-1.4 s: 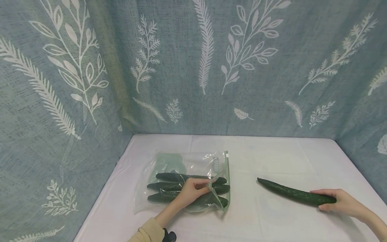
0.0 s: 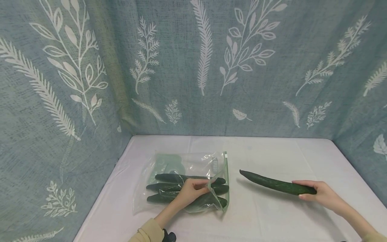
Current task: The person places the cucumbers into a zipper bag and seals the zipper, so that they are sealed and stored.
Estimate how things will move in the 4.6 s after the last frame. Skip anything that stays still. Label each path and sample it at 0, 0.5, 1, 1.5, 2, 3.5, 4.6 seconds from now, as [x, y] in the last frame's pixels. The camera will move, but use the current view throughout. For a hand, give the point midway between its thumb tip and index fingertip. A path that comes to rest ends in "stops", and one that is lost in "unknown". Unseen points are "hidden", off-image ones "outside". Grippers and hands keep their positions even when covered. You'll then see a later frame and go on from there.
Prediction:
long green cucumber: [277, 185] [265, 185] [253, 183] [242, 182] [231, 178] [202, 170] [186, 170]
right hand: [284, 186] [271, 185] [259, 184] [249, 183] [238, 179] [210, 172] [194, 168]

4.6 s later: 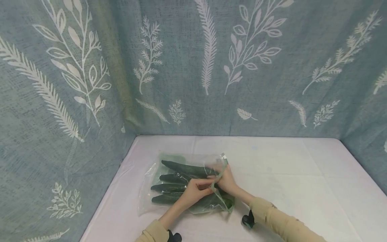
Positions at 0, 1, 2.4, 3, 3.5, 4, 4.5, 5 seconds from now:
long green cucumber: [190, 170] [191, 171] [195, 171] [195, 171] [195, 171] [198, 172] hidden hidden
clear zipper bag with green print: [186, 183] [187, 183] [191, 185] [190, 186] [190, 185] [191, 182] [213, 165] [223, 164]
left hand: [208, 184] [208, 183] [213, 182] [229, 215] [227, 213] [218, 190] [190, 143] [174, 127]
right hand: [199, 169] [198, 168] [225, 165] [224, 152] [222, 155] [227, 162] [251, 147] [265, 139]

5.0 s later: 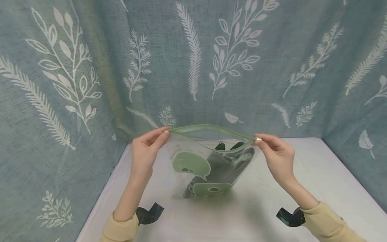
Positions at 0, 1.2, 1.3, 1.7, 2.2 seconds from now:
clear zipper bag with green print: [209, 164] [217, 170] [217, 171] [217, 166] hidden
left hand: [162, 131] [249, 146] [247, 147] [208, 136] unknown
right hand: [247, 139] [249, 147] [249, 147] [257, 146] unknown

